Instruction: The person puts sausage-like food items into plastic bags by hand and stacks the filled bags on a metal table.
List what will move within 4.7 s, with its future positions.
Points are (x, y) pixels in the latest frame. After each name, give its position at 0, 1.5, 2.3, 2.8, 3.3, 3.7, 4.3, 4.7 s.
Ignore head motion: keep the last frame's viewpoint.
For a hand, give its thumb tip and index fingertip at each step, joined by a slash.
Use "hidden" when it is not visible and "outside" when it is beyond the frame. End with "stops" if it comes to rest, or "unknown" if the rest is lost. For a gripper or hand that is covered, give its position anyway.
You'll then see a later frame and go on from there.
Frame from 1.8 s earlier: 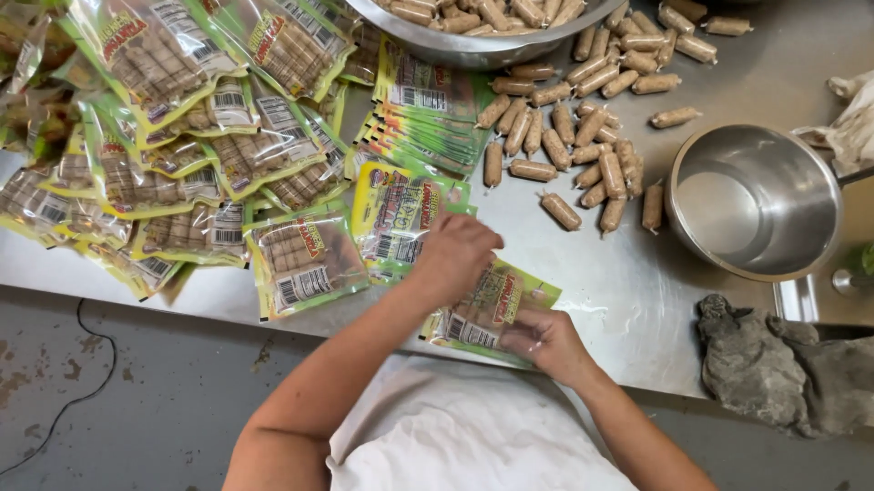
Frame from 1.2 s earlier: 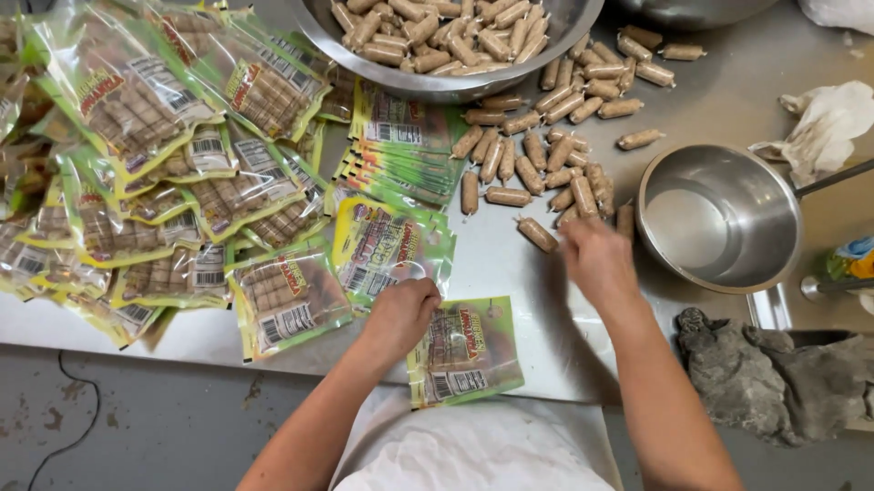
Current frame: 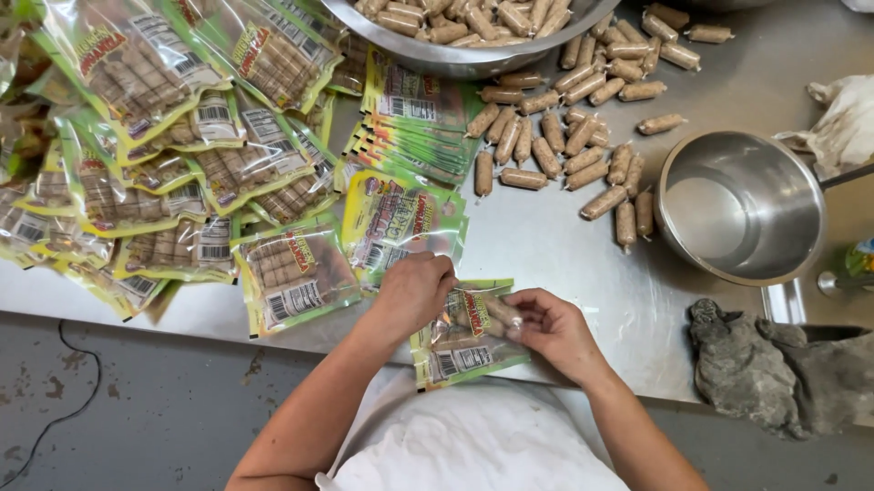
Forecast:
green and yellow plastic bag: (467, 334) (472, 327) (470, 315) (461, 316) (286, 248) (288, 257) stops
green and yellow plastic bag: (402, 225) (402, 225) (402, 225) (402, 225) (402, 225) (405, 230) (430, 244) (456, 289)
handful of small sausages: (613, 213) (616, 202) (474, 281) hidden hidden hidden hidden hidden
small brown sausage: (625, 225) (625, 225) (625, 225) (625, 225) hidden hidden hidden (541, 314)
handful of small sausages: (523, 179) (523, 179) (523, 179) (523, 179) (523, 179) (523, 179) (551, 227) (558, 283)
left hand: (449, 281)/(444, 281) (452, 284)/(446, 282) (435, 272)/(432, 273) (436, 275)/(430, 275) (265, 216)/(249, 203) (440, 273)/(428, 257) (455, 268)/(456, 266) (489, 307)/(486, 304)
right hand: (508, 335)/(510, 299) (575, 236)/(580, 209) (508, 248)/(489, 238) (481, 304)/(473, 240) (602, 265)/(603, 257) (537, 224)/(536, 194) (544, 251)/(562, 225) (556, 297)/(557, 270)

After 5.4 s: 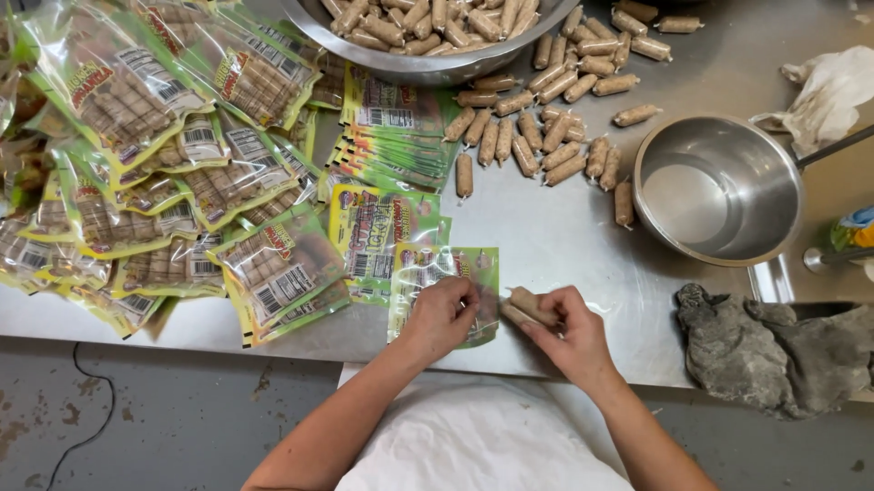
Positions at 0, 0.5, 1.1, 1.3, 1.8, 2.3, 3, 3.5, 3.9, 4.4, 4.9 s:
green and yellow plastic bag: (444, 293) (464, 286) (442, 313) (457, 329) (458, 322) (454, 322) (451, 323) (447, 325) (446, 324) (438, 328) (396, 288)
handful of small sausages: (533, 306) (492, 310) (444, 315) (457, 335) hidden hidden hidden hidden hidden hidden hidden
handful of small sausages: (563, 164) (563, 164) (563, 164) (563, 164) (552, 203) (482, 296) hidden hidden hidden hidden hidden
small brown sausage: (464, 175) (464, 175) (464, 175) (464, 175) (464, 175) (464, 175) (464, 175) (512, 280) (458, 282) hidden hidden
left hand: (473, 306)/(473, 305) (510, 310)/(510, 313) (455, 260)/(450, 260) (449, 274)/(446, 279) (427, 277)/(426, 281) (424, 280)/(424, 284) (426, 279)/(423, 283) (407, 274)/(405, 278) (415, 274)/(412, 279) (423, 273)/(420, 275) (344, 283)/(355, 285)
right hand: (528, 325)/(548, 307) (488, 317)/(479, 297) (452, 334)/(471, 329) (472, 359)/(473, 353) (563, 220)/(556, 202) (490, 313)/(512, 304) (483, 184)/(483, 180) (524, 291)/(528, 271) (479, 263)/(470, 255) (454, 322)/(442, 260) (530, 267)/(529, 238)

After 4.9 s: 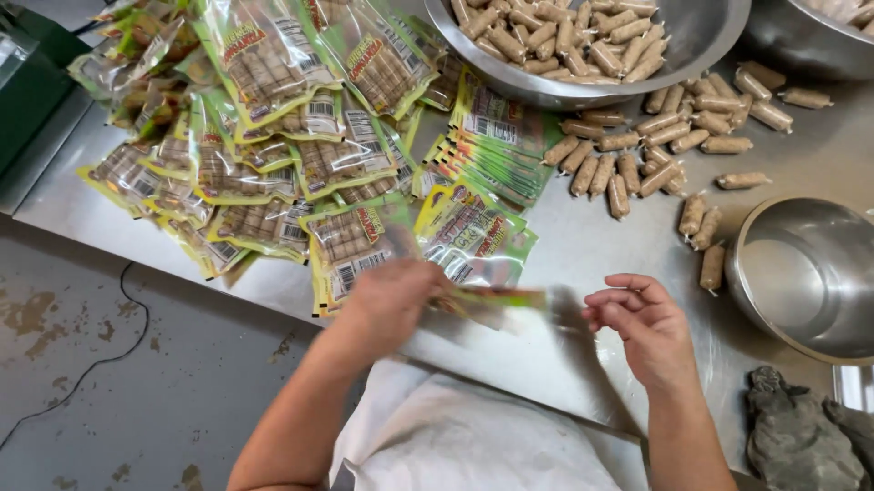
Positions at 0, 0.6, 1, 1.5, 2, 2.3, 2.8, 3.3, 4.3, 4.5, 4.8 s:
green and yellow plastic bag: (478, 300) (351, 244) stops
green and yellow plastic bag: (472, 239) (472, 247) (470, 247) (520, 287) (526, 303) (527, 301) (534, 304) (538, 326) (529, 341) stops
handful of small sausages: (610, 187) (615, 185) (603, 203) (625, 309) (621, 333) (620, 330) (586, 338) hidden hidden hidden hidden
small brown sausage: (583, 176) (583, 176) (562, 194) (558, 202) stops
handful of small sausages: (699, 221) (699, 221) (699, 221) (699, 221) (699, 221) (699, 221) (699, 221) (699, 221) (678, 211) (625, 262) (605, 338)
left hand: (441, 285)/(446, 289) (482, 285)/(480, 279) (492, 282)/(487, 276) (537, 330)/(534, 330) (544, 340)/(544, 339) (538, 339)/(537, 338) (563, 342)/(558, 343) (601, 384)/(590, 382) (507, 287)/(514, 285) (512, 289)/(514, 286) (503, 287)/(500, 289)
right hand: (608, 309)/(612, 279) (624, 192)/(624, 186) (596, 216)/(593, 194) (618, 326)/(621, 313) (619, 324)/(617, 309) (622, 342)/(613, 313) (580, 348)/(584, 324) (549, 354)/(542, 334) (674, 221)/(683, 206) (629, 279)/(629, 255) (608, 353)/(605, 333)

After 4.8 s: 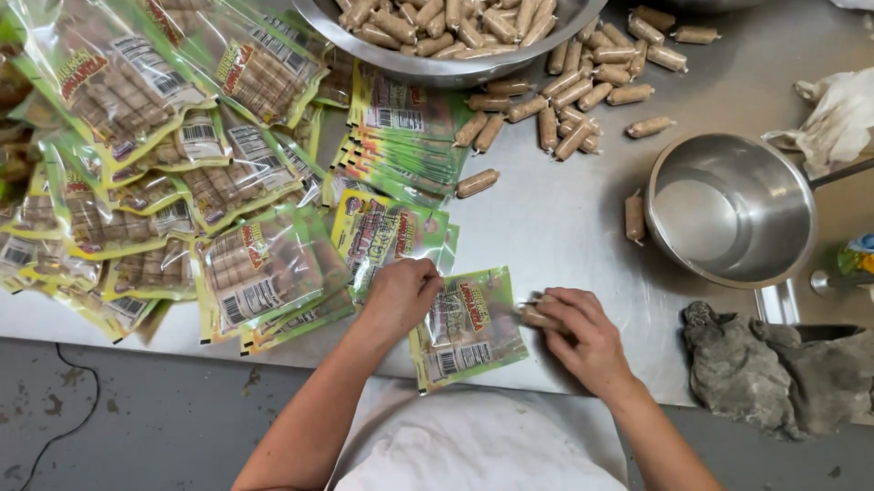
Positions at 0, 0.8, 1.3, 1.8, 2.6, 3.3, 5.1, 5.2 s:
green and yellow plastic bag: (467, 327) (459, 333) (463, 324) (463, 332) (443, 332) (239, 258) outside outside
handful of small sausages: (541, 312) (466, 318) hidden hidden hidden hidden hidden hidden
small brown sausage: (634, 217) (634, 217) (614, 215) (536, 291) hidden hidden hidden hidden
left hand: (437, 282)/(435, 283) (446, 285)/(439, 288) (435, 285)/(432, 287) (442, 318)/(429, 304) (426, 289)/(424, 288) (323, 287)/(276, 226) (46, 33)/(7, 18) (30, 34)/outside
right hand: (547, 326)/(540, 308) (501, 286)/(476, 269) (606, 237)/(611, 215) (552, 302)/(543, 280) (508, 279)/(479, 231) (523, 262)/(514, 260) unknown

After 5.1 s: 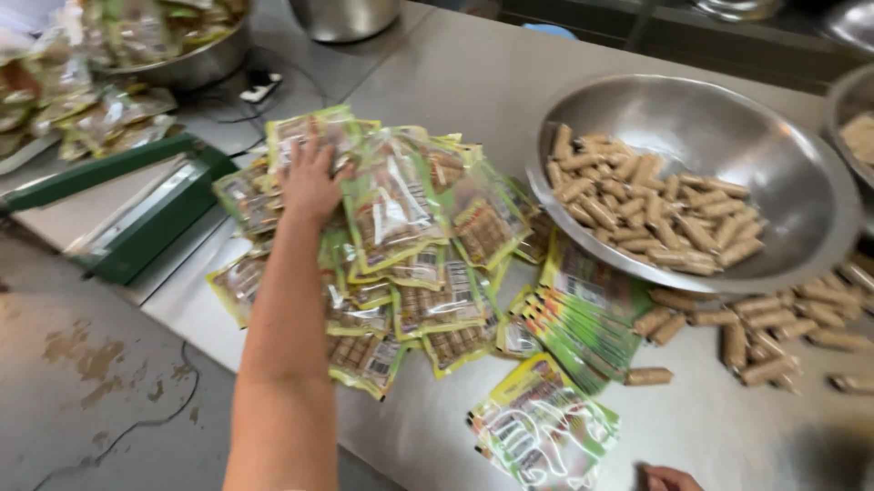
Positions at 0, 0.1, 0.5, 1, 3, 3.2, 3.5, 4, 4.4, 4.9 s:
green and yellow plastic bag: (314, 143) (313, 144) (317, 168) stops
green and yellow plastic bag: (546, 430) (546, 430) (546, 440) (546, 462) hidden hidden hidden (519, 444) (515, 443) (522, 433)
stack of empty plastic bags: (549, 443) (549, 443) (541, 452) (533, 462) hidden hidden hidden (552, 449) (546, 451) (551, 471)
small brown sausage: (649, 376) (649, 376) (649, 376) (627, 384) hidden hidden hidden hidden hidden hidden
heap of small sausages: (772, 325) (772, 325) (772, 325) (772, 325) (707, 407) (707, 408) (707, 411) (725, 404) (775, 412) (805, 448)
small brown sausage: hidden hidden outside outside outside outside outside (796, 352) stops
left hand: (353, 169)/(333, 153) (348, 171)/(331, 145) (537, 378)/(528, 369) (519, 436)/(515, 436) unknown

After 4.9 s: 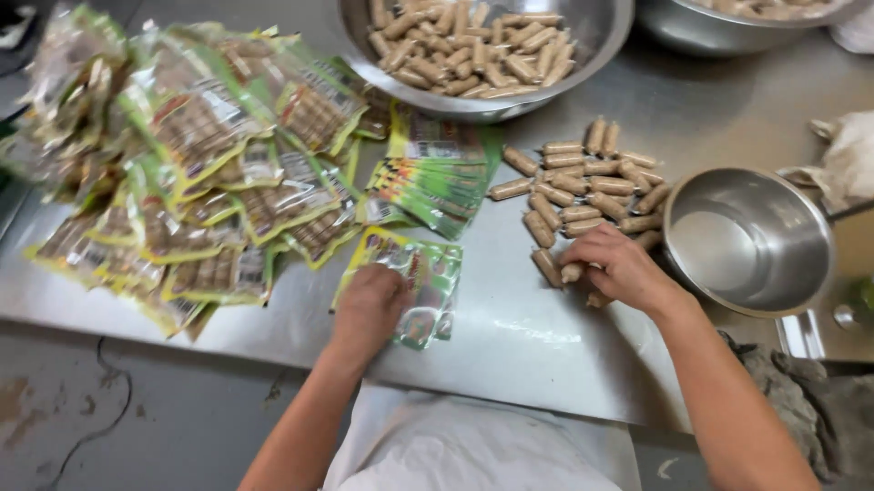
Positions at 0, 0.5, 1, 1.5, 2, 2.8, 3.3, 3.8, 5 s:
green and yellow plastic bag: (406, 284) (398, 286) (456, 308) (459, 311) (472, 310) (474, 340) (479, 347) (473, 343) (472, 344)
stack of empty plastic bags: (417, 293) (402, 301) (388, 284) stops
handful of small sausages: (560, 270) (538, 279) (550, 330) (545, 342) (515, 333) (469, 345) hidden hidden hidden
handful of small sausages: hidden (541, 227) (541, 227) (541, 227) (541, 227) (541, 227) (540, 222) (541, 320) hidden
small brown sausage: (598, 297) (598, 297) (598, 297) (598, 297) (598, 297) (598, 297) (598, 297) (598, 297) (534, 311)
left hand: (410, 295)/(401, 288) (422, 306)/(415, 307) (497, 352)/(481, 346) (486, 341)/(478, 340) (513, 339)/(511, 340) (481, 292)/(481, 293) (436, 305)/(442, 301) (438, 306)/(437, 305) (439, 310)/(436, 313)
right hand: (582, 269)/(564, 264) (535, 296)/(531, 277) (557, 336)/(558, 313) (555, 352)/(559, 329) (504, 340)/(506, 321) (482, 361)/(493, 351) (543, 239)/(545, 207) (564, 338)/(564, 321) (547, 320)/(545, 304)

